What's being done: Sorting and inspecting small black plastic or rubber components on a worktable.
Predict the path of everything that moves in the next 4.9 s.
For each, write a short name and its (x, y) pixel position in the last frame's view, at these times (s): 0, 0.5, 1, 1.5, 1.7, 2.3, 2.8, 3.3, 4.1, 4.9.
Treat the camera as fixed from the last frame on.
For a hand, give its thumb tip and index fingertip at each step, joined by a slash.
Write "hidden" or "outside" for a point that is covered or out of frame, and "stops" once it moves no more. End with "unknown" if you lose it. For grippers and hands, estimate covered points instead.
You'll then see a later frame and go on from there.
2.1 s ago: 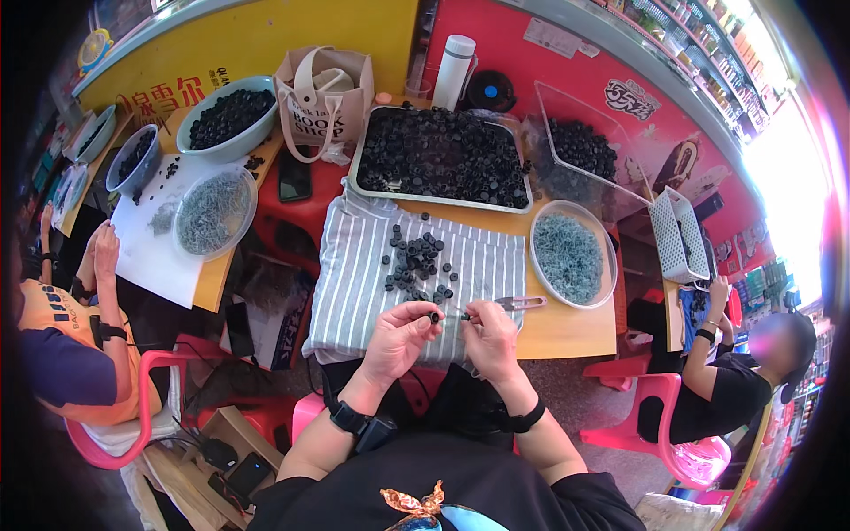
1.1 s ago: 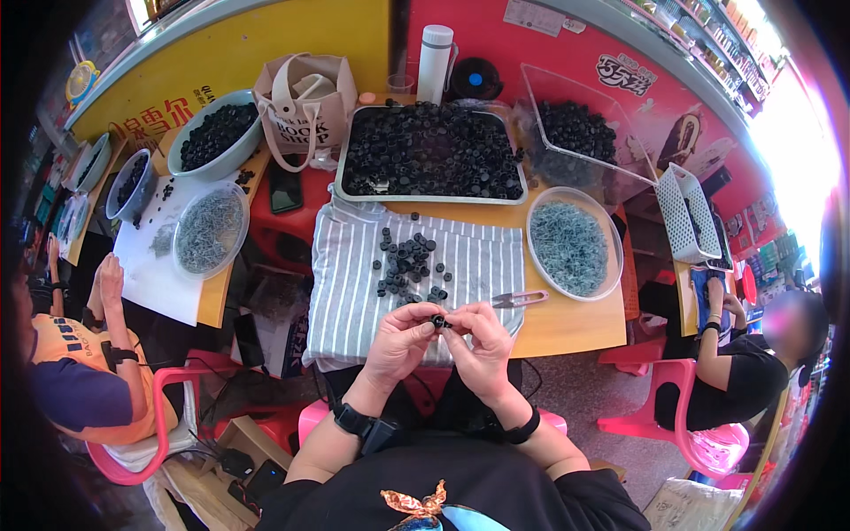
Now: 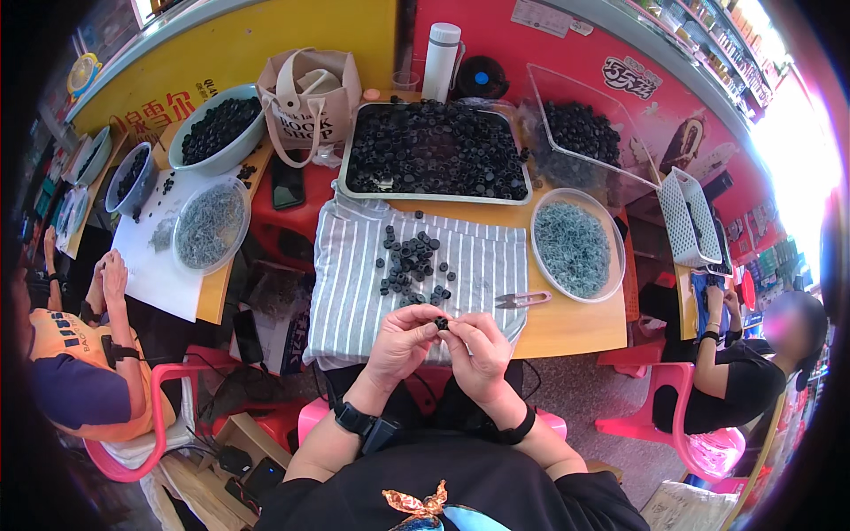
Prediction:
small black plastic insert: hidden hidden hidden hidden hidden hidden hidden (440, 289) hidden (466, 311)
left hand: (430, 326)/(438, 311) (431, 325)/(441, 313) (432, 324)/(444, 315) (435, 324)/(447, 317) (430, 327)/(443, 312) (446, 327)/(454, 307) (437, 327)/(444, 300) (412, 300)/(419, 296) (416, 302)/(421, 298) (420, 303)/(426, 297)
right hand: (443, 332)/(451, 325) (444, 333)/(450, 329) (438, 333)/(450, 328) (439, 331)/(454, 327) (438, 326)/(453, 324) (448, 321)/(457, 312) (535, 225)/(539, 212) (449, 291)/(448, 283) (466, 316)/(467, 315) (481, 292)/(476, 286)

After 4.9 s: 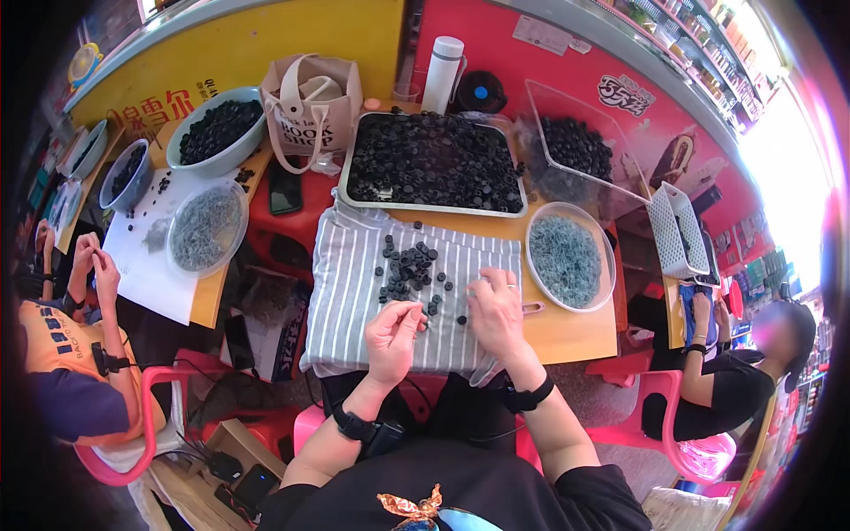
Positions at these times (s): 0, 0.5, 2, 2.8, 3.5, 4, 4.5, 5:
black round plastic cap: hidden hidden hidden hidden (444, 293) (452, 324) stops
left hand: (417, 312)/(423, 306) (417, 312)/(423, 307) (425, 295)/(422, 280) (424, 293)/(431, 275) (440, 305)/(443, 292) (442, 329)/(445, 314) stops
right hand: (476, 301)/(471, 295) (481, 299)/(481, 295) (461, 324)/(460, 316) (470, 332)/(469, 325) (478, 333)/(482, 322) (462, 337)/(469, 327) (458, 336)/(462, 329) (452, 338)/(462, 331)

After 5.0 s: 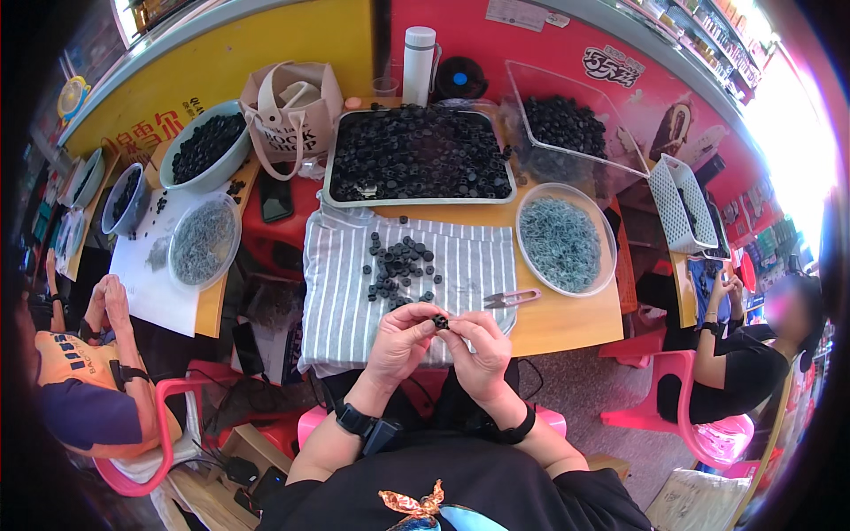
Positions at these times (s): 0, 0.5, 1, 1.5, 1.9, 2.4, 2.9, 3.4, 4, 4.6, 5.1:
small black plastic insert: hidden hidden hidden hidden hidden hidden (427, 271) (439, 291) (455, 317) stops
left hand: (430, 325)/(434, 310) (430, 324)/(437, 313) (431, 323)/(439, 315) (440, 334)/(447, 315) (442, 328)/(448, 310) (449, 333)/(458, 321) (456, 342)/(463, 341) (453, 339)/(460, 339) (448, 332)/(455, 335) (437, 324)/(446, 325) (436, 322)/(445, 321)
right hand: (444, 332)/(452, 325) (443, 333)/(448, 326) (444, 331)/(446, 326) (443, 328)/(450, 320) (448, 322)/(448, 308) (554, 180)/(564, 158) (427, 276)/(427, 263) (461, 327)/(458, 320) (469, 298)/(475, 290) (465, 314)/(469, 316) (482, 309)/(484, 305)

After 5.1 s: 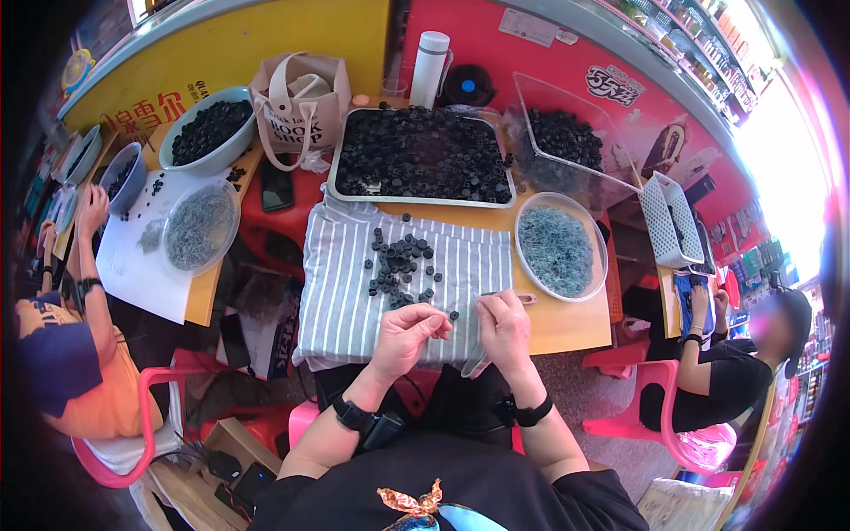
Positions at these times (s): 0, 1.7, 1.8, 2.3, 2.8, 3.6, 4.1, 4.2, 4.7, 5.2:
left hand: (436, 319)/(445, 318) (437, 325)/(445, 325) (450, 342)/(456, 343) (404, 268)/(403, 254) (416, 292)/(418, 281) (423, 309)/(431, 301) (424, 309)/(433, 303) (424, 310)/(432, 303) stops
right hand: (478, 309)/(481, 306) (458, 317)/(458, 319) (457, 318)/(458, 319) (453, 323)/(454, 324) (468, 328)/(472, 317) (462, 325)/(469, 317) (447, 323)/(452, 317) (446, 324)/(451, 317) (446, 326)/(451, 317) (442, 331)/(446, 323)

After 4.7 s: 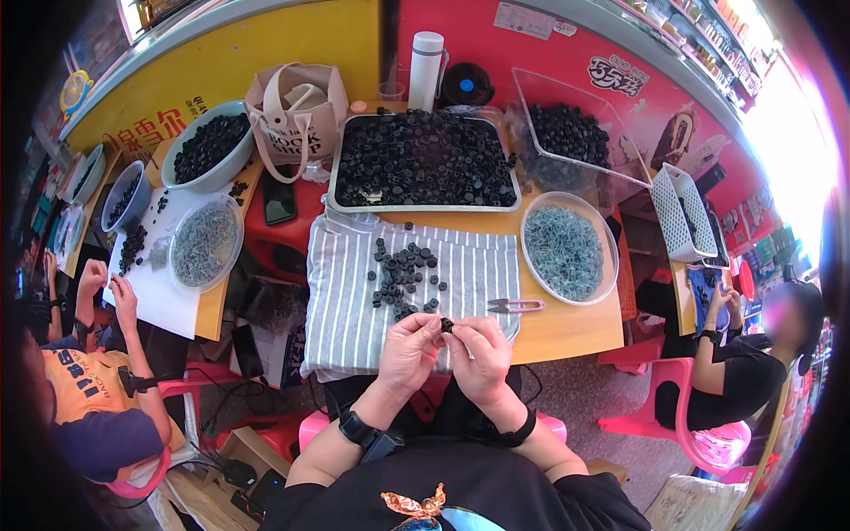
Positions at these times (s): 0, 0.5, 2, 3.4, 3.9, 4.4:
black round plastic cap: hidden hidden hidden hidden (455, 312) (438, 326)
left hand: (431, 322)/(438, 319) (432, 326)/(440, 318) (443, 337)/(448, 323) (441, 343)/(450, 341) (439, 337)/(448, 328) (431, 331)/(438, 318)
right hand: (451, 336)/(455, 328) (448, 341)/(451, 334) (450, 332)/(453, 329) (434, 269)/(436, 258) (456, 321)/(458, 319) (446, 336)/(448, 319)

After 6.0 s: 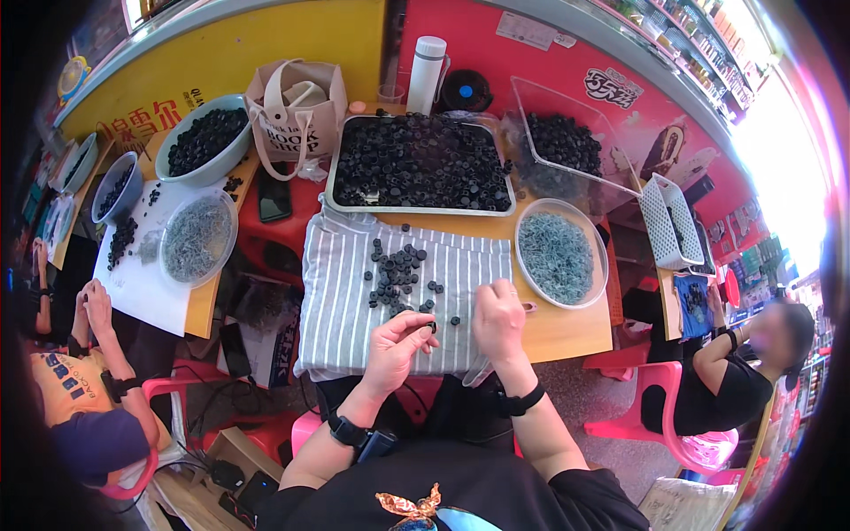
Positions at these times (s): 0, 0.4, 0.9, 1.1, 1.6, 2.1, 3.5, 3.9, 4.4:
small black plastic insert: (454, 320) (454, 320) (454, 320) (454, 320) (454, 320) (454, 320) (447, 326) (429, 330) hidden
right hand: (480, 301)/(479, 302) (473, 310)/(470, 309) (483, 292)/(481, 292) (484, 299)/(482, 294) (468, 320)/(463, 316) (465, 321)/(461, 315) (446, 332)/(448, 323) (435, 335)/(433, 326) (433, 334)/(431, 327)

